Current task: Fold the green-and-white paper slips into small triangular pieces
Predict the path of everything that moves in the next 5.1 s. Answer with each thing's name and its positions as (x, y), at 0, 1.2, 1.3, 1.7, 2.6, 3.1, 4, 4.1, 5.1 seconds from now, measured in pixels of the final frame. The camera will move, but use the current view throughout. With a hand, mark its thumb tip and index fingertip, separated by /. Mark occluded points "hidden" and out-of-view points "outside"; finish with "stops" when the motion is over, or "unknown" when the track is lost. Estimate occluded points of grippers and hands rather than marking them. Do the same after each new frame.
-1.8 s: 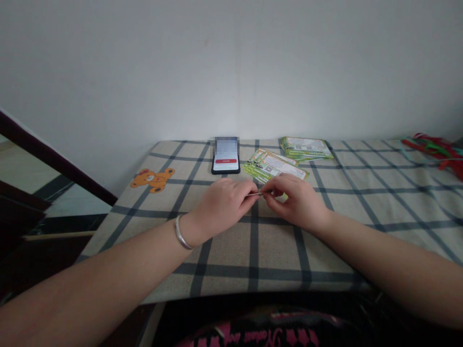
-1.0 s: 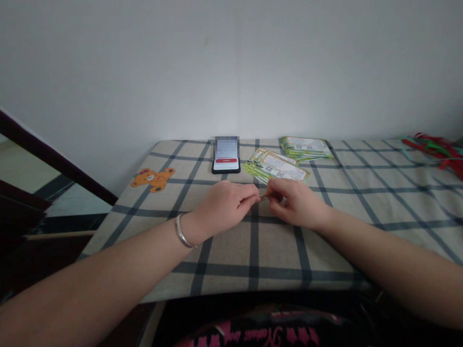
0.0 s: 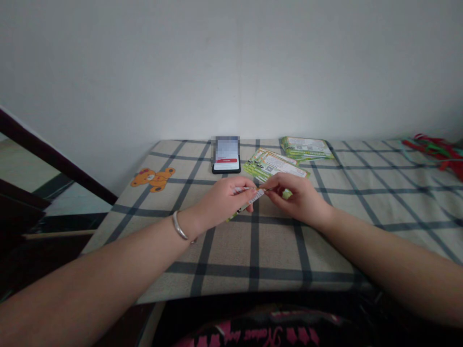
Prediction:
folded green-and-white paper slip: (250, 200) (242, 208) (243, 208) (261, 196) (260, 197) (260, 195) (256, 191) (255, 187) (253, 191)
left hand: (258, 192)/(256, 200) (255, 195)/(254, 201) (256, 195)/(255, 201) (258, 195)/(253, 201) (258, 195)/(255, 201) (257, 194)/(255, 200) (255, 191)/(256, 194) (255, 192)/(255, 191) (252, 192)/(253, 179)
right hand: (269, 193)/(263, 194) (269, 199)/(259, 198) (268, 198)/(261, 198) (266, 198)/(265, 199) (264, 200)/(266, 200) (267, 199)/(267, 198) (265, 189)/(267, 192) (269, 184)/(272, 186) (267, 193)/(261, 191)

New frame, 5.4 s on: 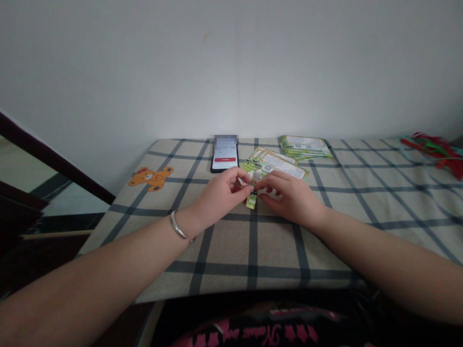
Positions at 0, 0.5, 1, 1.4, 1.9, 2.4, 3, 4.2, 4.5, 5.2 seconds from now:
left hand: (252, 189)/(250, 184) (252, 183)/(255, 182) (249, 188)/(255, 183) (253, 189)/(253, 187) (252, 188)/(249, 191) (252, 191)/(255, 192) (252, 191)/(255, 194) (254, 194)/(253, 199) stops
right hand: (264, 196)/(256, 191) (262, 195)/(259, 191) (269, 195)/(264, 193) (264, 193)/(263, 195) (263, 192)/(265, 193) (262, 193)/(265, 196) (263, 193)/(261, 194) (262, 197)/(262, 196) stops

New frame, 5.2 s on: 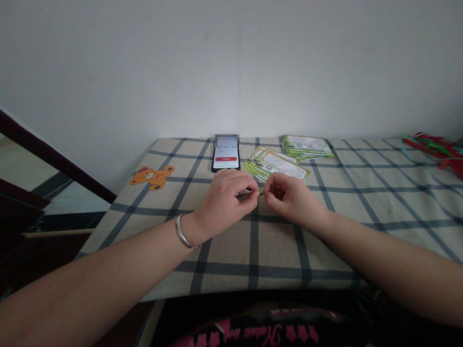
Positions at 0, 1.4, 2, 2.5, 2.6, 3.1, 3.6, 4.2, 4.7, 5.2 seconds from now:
folded green-and-white paper slip: (260, 194) (255, 187) (257, 187) (259, 186) (259, 184) (260, 185) (258, 189) (257, 193) (254, 195) (254, 197)
left hand: (255, 192)/(254, 197) (249, 182)/(252, 179) (251, 183)/(249, 179) (254, 188)/(255, 176) (258, 195)/(255, 176) (255, 195)/(257, 174) (253, 192)/(258, 179) (251, 192)/(258, 183) (248, 192)/(252, 186) (246, 193)/(251, 190)
right hand: (265, 199)/(266, 197) (268, 181)/(274, 184) (262, 191)/(263, 181) (263, 188)/(264, 175) (263, 188)/(263, 175) (265, 188)/(259, 176) (267, 189)/(258, 178) (271, 193)/(258, 184) (270, 195)/(256, 191) (270, 197)/(254, 197)

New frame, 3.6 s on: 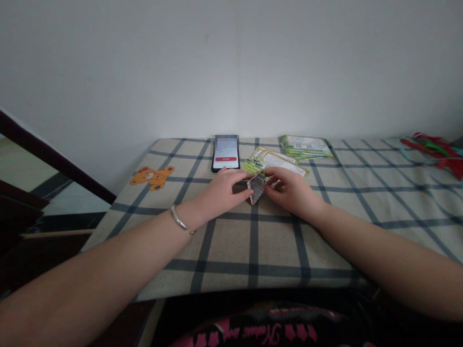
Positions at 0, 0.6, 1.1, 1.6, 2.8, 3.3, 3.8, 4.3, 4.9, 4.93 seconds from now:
folded green-and-white paper slip: (257, 188) (256, 192) (253, 194) (253, 196) (253, 197) (253, 197) (256, 194) (255, 196) stops
left hand: (252, 191)/(257, 178) (250, 191)/(257, 182) (247, 191)/(251, 185) (245, 192)/(250, 189) (246, 192)/(249, 193) (247, 193)/(248, 196) (248, 192)/(247, 186) (245, 193)/(247, 191) stops
right hand: (266, 187)/(257, 177) (270, 192)/(257, 183) (269, 194)/(255, 190) (269, 195)/(253, 195) (267, 198)/(252, 197) (267, 199)/(252, 199) (270, 195)/(256, 187) (269, 198)/(256, 197) (269, 201)/(253, 200) (268, 201)/(252, 199)

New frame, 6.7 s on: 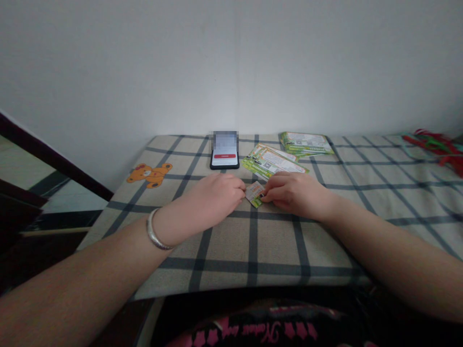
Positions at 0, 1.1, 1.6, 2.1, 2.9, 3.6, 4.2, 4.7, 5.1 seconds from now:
left hand: (244, 196)/(246, 198) (247, 205)/(257, 193) (246, 204)/(248, 200) (242, 203)/(244, 203) (240, 194)/(239, 191) (243, 197)/(244, 195) (248, 198)/(241, 198) (246, 197)/(239, 199) (247, 191)/(241, 195)
right hand: (271, 200)/(264, 206) (269, 199)/(256, 191) (267, 199)/(266, 201) (276, 198)/(277, 207) (271, 195)/(265, 192) (268, 196)/(262, 197) (265, 199)/(263, 200) (265, 196)/(269, 201) (265, 193)/(264, 194)

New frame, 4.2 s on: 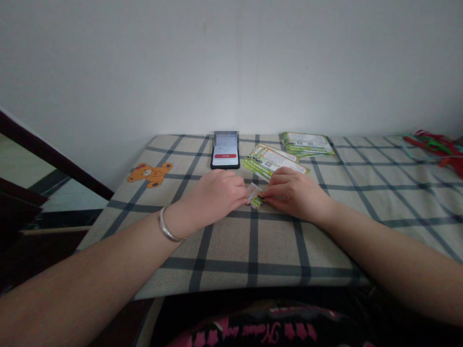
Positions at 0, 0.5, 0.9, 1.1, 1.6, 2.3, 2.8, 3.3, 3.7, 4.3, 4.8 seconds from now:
left hand: (249, 199)/(241, 198) (247, 197)/(240, 200) (247, 192)/(241, 195) (245, 189)/(243, 192) (246, 188)/(246, 191) (244, 190)/(244, 189) (246, 192)/(248, 192) (247, 191)/(251, 192) (244, 196)/(247, 196) (242, 200)/(246, 200) (244, 201)/(247, 201)
right hand: (266, 199)/(263, 201) (266, 196)/(269, 202) (265, 193)/(265, 195) (266, 192)/(264, 193) (264, 190)/(260, 190) (259, 194)/(257, 193) (259, 192)/(256, 192) (260, 192)/(254, 192) (260, 191)/(255, 191) (260, 195)/(256, 196) (261, 194)/(262, 199)

